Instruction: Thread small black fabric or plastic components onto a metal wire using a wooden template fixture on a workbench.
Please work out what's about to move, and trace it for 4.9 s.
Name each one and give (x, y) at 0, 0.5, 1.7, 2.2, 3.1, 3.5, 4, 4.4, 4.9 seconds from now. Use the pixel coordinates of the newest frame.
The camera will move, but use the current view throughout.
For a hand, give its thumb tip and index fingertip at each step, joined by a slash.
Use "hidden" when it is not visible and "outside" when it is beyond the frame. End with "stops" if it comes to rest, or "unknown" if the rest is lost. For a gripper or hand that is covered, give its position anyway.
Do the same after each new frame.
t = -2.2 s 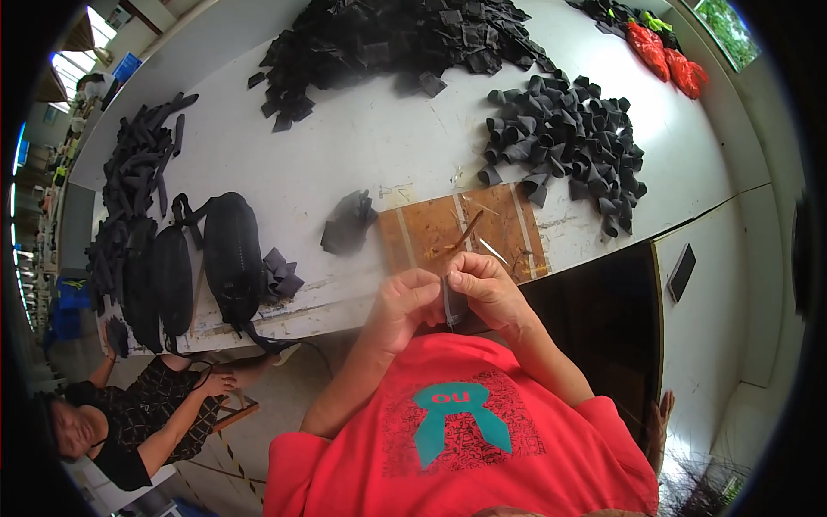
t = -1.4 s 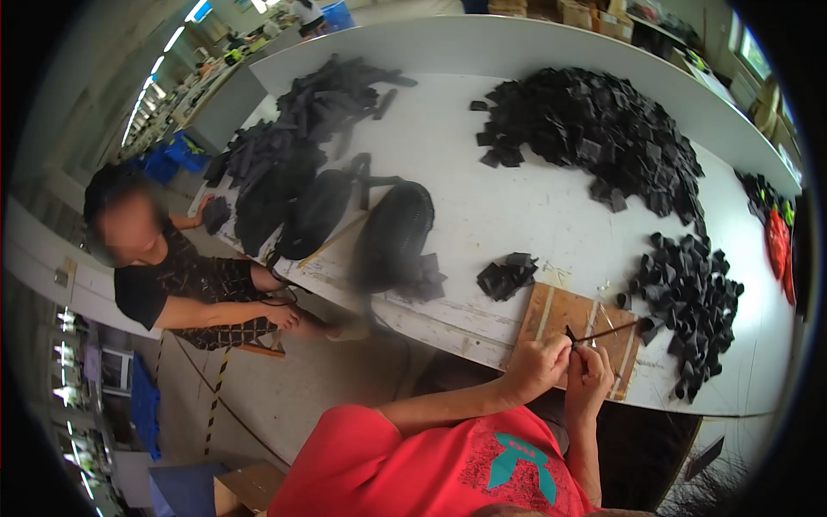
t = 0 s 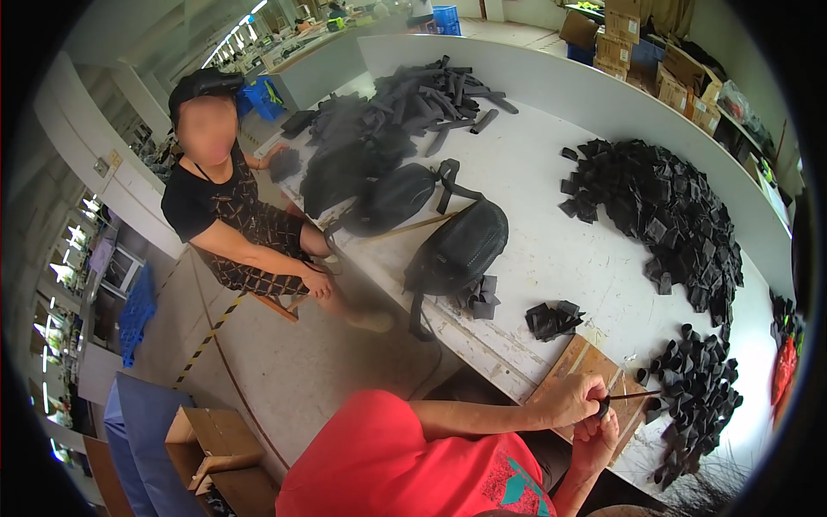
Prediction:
small black fabric piece: (602, 407) (621, 409) (651, 394) (640, 376) (643, 387) (649, 384) (642, 374) (660, 403) (619, 436)
left hand: (595, 405)/(597, 400) (609, 399)/(618, 392) (637, 384)/(645, 378) (619, 357)/(625, 355) (632, 376)/(635, 374) (636, 371)/(641, 369) (621, 360)/(630, 355) (625, 407)/(635, 391) (606, 419)/(610, 417)
right hand: (608, 412)/(605, 414) (628, 402)/(614, 411) (627, 397)/(645, 385) (629, 388)/(637, 385) (629, 386)/(634, 385) (630, 390)/(640, 384) (634, 389)/(641, 387) (646, 415)/(632, 421) (627, 423)/(622, 417)

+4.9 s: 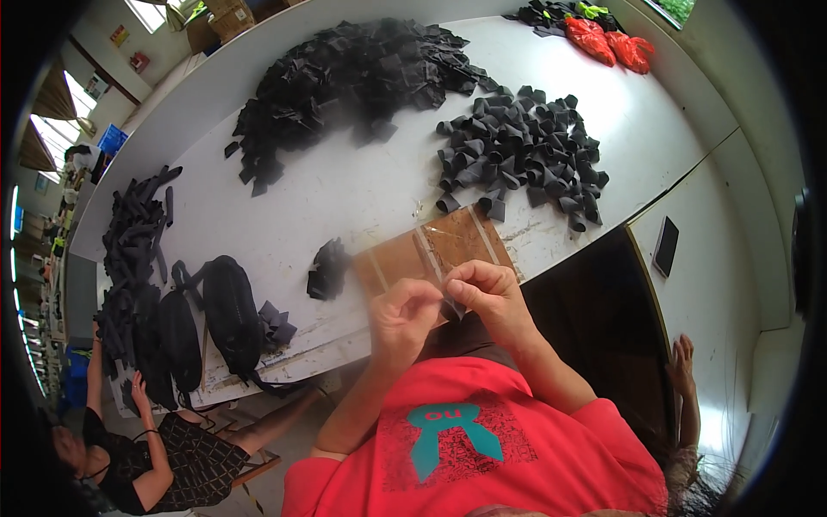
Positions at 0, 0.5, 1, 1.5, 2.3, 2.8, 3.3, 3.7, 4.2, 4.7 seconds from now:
small black fabric piece: (451, 308) (450, 294) (482, 215) (478, 230) stops
small black fabric piece: hidden hidden (333, 256) (405, 300) (419, 294) (417, 297) (423, 288) (419, 258) (399, 249) (406, 254)
left hand: (436, 298)/(435, 295) (451, 301)/(447, 289) (322, 263)/(318, 252) (376, 292)/(380, 287) (408, 301)/(410, 299) (402, 301)/(393, 287) (400, 280)/(401, 267) (402, 255)/(403, 242) (382, 246)/(385, 236) (401, 253)/(402, 239)
right hand: (456, 280)/(447, 278) (460, 280)/(461, 280) (489, 232)/(492, 223) (401, 311)/(408, 299) (421, 315)/(427, 292) (424, 298)/(425, 288) (430, 264)/(427, 283) (419, 232)/(424, 258) (413, 269)/(422, 238) (428, 259)/(429, 247)

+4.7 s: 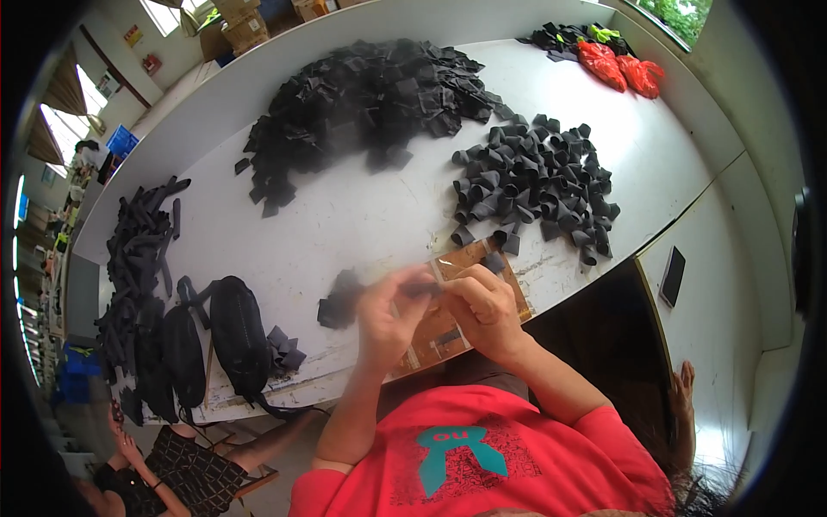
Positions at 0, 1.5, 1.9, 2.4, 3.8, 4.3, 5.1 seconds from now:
small black fabric piece: (421, 288) (490, 244) stops
small black fabric piece: hidden (383, 299) (440, 338) (446, 341) (440, 322) (438, 289) (425, 287)
left hand: (418, 290)/(419, 275) (367, 313)/(368, 312) (420, 349)/(423, 339) (427, 345)/(431, 340) (417, 317)/(420, 303) (420, 282)/(412, 253) (411, 286)/(412, 276)
right hand: (444, 297)/(447, 285) (440, 343)/(441, 325) (439, 336)/(433, 337) (445, 337)/(438, 339) (449, 301)/(451, 321) (450, 269)/(453, 265) (439, 292)/(444, 284)

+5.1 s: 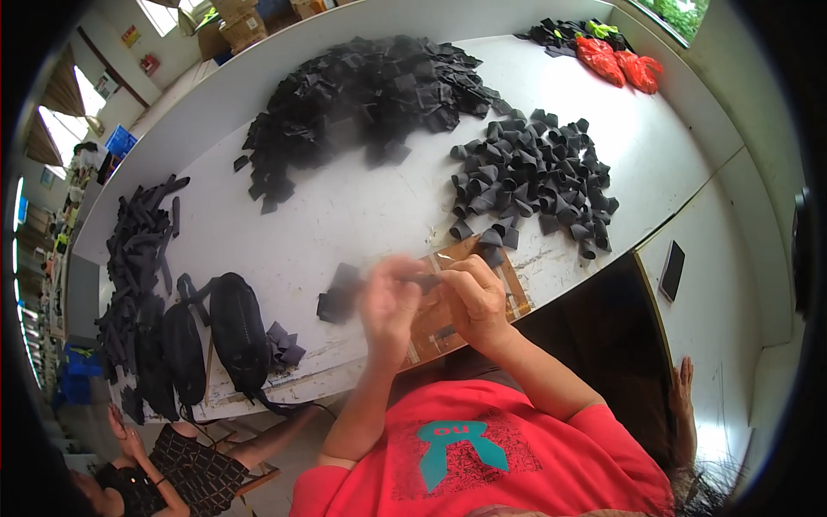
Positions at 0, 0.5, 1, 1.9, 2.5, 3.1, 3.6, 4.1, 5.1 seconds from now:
small black fabric piece: (425, 280) (495, 210) hidden hidden hidden hidden hidden hidden hidden
small black fabric piece: hidden hidden hidden (431, 331) (422, 327) (434, 299) (436, 282) (416, 279) (428, 281)
left hand: (411, 280)/(412, 270) (342, 304)/(335, 295) (328, 318)/(321, 319) (423, 337)/(424, 333) (415, 328)/(408, 322) (410, 299)/(413, 279) (420, 273)/(413, 251) (383, 277)/(390, 274) (422, 287)/(420, 279)
right hand: (439, 286)/(444, 278) (508, 215)/(502, 222) (486, 297)/(482, 293) (434, 323)/(437, 317) (433, 328)/(431, 325) (443, 276)/(449, 302) (447, 264)/(450, 255) (430, 292)/(439, 266) (440, 284)/(435, 272)

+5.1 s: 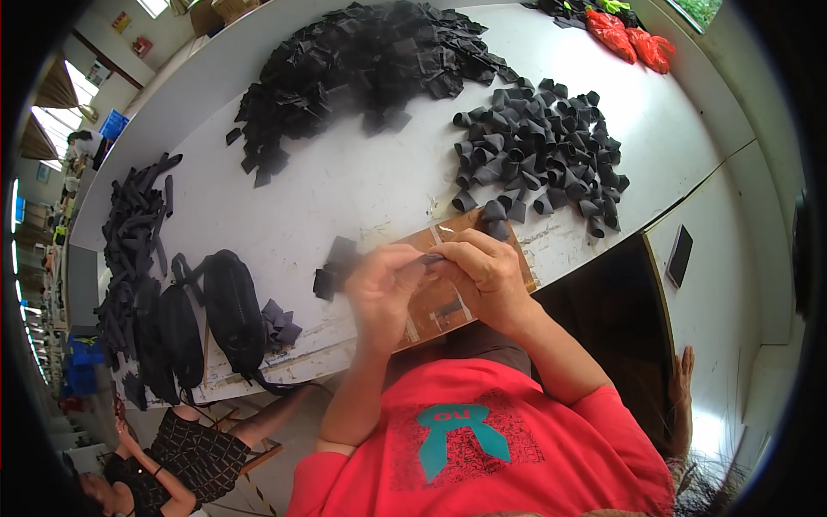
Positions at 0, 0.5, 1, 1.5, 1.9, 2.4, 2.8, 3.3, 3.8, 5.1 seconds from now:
small black fabric piece: (428, 260) (434, 258) (506, 210) hidden hidden hidden hidden hidden hidden hidden
small black fabric piece: hidden hidden (341, 272) (372, 286) (415, 283) (427, 289) (435, 261) (413, 256) (425, 257) hidden
left hand: (421, 267)/(419, 258) (432, 266)/(429, 265) (343, 276)/(329, 273) (362, 291)/(366, 288) (402, 297)/(398, 293) (403, 286)/(404, 269) (420, 259)/(415, 239) (383, 259)/(388, 250) (424, 264)/(427, 258) (411, 328)/(414, 320)
right hand: (441, 263)/(435, 250) (456, 266)/(451, 249) (526, 211)/(524, 214) (424, 316)/(425, 307) (430, 297)/(427, 289) (434, 279)/(437, 298) (439, 239)/(442, 261) (432, 270)/(441, 248) (451, 263)/(452, 257) (427, 288)/(421, 297)

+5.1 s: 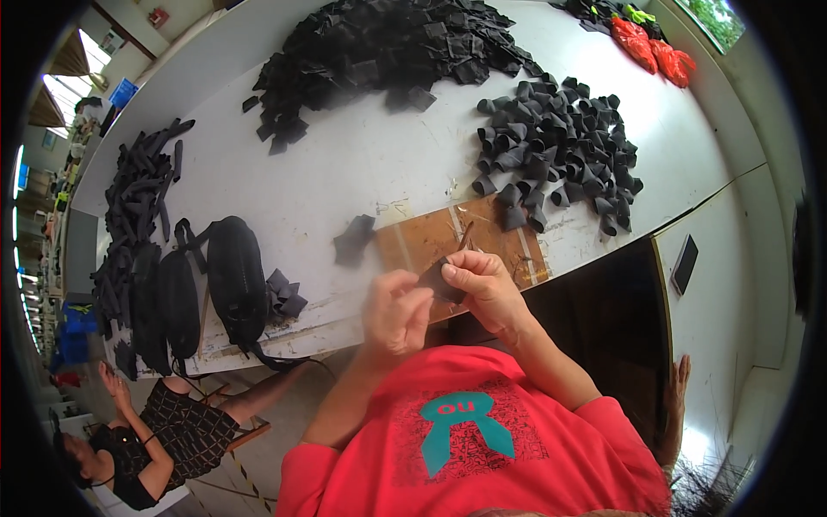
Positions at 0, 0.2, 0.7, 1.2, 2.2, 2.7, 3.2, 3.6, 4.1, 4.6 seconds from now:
small black fabric piece: (441, 280) (453, 279) (446, 277) (437, 268) (446, 272) (440, 264) (456, 276) (458, 248) (469, 240) (445, 238)
left hand: (428, 303)/(434, 295) (420, 288)/(421, 284) (440, 276)/(440, 276) (431, 282)/(428, 278) (443, 283)/(441, 279) (435, 276)/(434, 272) (435, 272)/(439, 264) (441, 236)/(447, 225) (454, 234)/(458, 220) (420, 237)/(423, 228)
right hand: (447, 264)/(440, 273) (454, 277)/(461, 270) (457, 290)/(456, 272) (449, 286)/(452, 288) (455, 282)/(461, 279) (453, 278)/(454, 272) (468, 265)/(461, 279) (466, 218)/(466, 247) (467, 254)/(477, 224) (464, 252)/(468, 249)

